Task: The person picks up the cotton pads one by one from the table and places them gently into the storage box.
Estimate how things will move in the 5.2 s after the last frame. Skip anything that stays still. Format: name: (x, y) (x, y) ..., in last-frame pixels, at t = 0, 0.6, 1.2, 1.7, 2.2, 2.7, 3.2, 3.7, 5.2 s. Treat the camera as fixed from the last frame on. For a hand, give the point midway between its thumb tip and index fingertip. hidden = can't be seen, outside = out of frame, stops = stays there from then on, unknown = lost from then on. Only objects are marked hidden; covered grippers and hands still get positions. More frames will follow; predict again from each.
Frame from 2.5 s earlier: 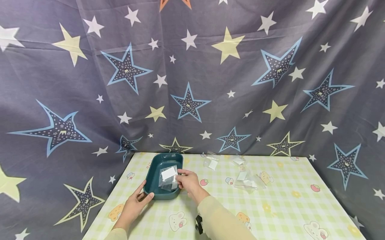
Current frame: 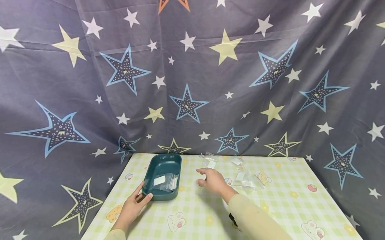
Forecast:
right hand: (192, 175) (204, 170) (221, 167) (236, 166) (244, 169) (239, 171) (238, 173) (237, 174) (240, 167)

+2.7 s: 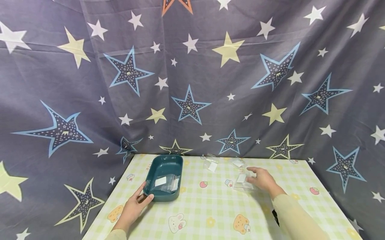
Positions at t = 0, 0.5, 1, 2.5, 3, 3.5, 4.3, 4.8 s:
cotton pad in clear bag: (242, 180) (242, 180) (242, 180) (243, 174) (243, 171) (240, 168) (238, 165) (235, 164)
right hand: (241, 172) (239, 174) (238, 175) (242, 169) (242, 166) (241, 163) (238, 159) (235, 158)

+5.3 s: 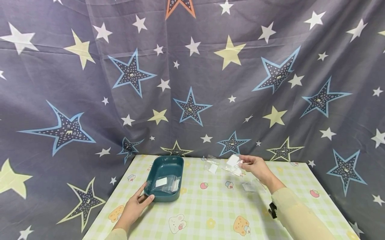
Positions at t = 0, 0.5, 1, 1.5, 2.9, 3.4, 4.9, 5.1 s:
cotton pad in clear bag: (233, 165) (231, 165) (229, 164) (224, 165) (212, 165) (207, 167) (191, 170) (189, 172)
right hand: (233, 159) (231, 160) (229, 159) (224, 159) (212, 159) (208, 161) (193, 164) (190, 166)

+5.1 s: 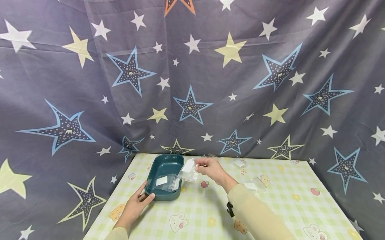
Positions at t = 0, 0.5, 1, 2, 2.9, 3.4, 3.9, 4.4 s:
cotton pad in clear bag: (189, 171) (182, 176) (176, 180) (171, 180) (169, 178) (169, 181) stops
right hand: (190, 165) (184, 169) (178, 173) (173, 173) (170, 174) (168, 176) (168, 178) (168, 180)

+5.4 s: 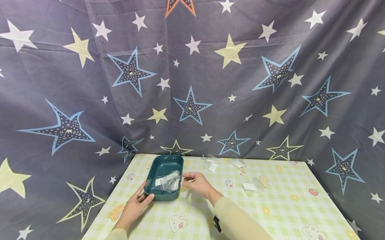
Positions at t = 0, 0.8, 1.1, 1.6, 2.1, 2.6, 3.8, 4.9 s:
right hand: (177, 178) (189, 177) (193, 176) (201, 175) (211, 172) (222, 167) (239, 165) (246, 174)

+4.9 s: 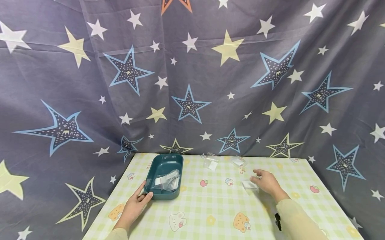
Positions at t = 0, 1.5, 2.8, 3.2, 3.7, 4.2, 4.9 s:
right hand: (246, 173) (249, 177) stops

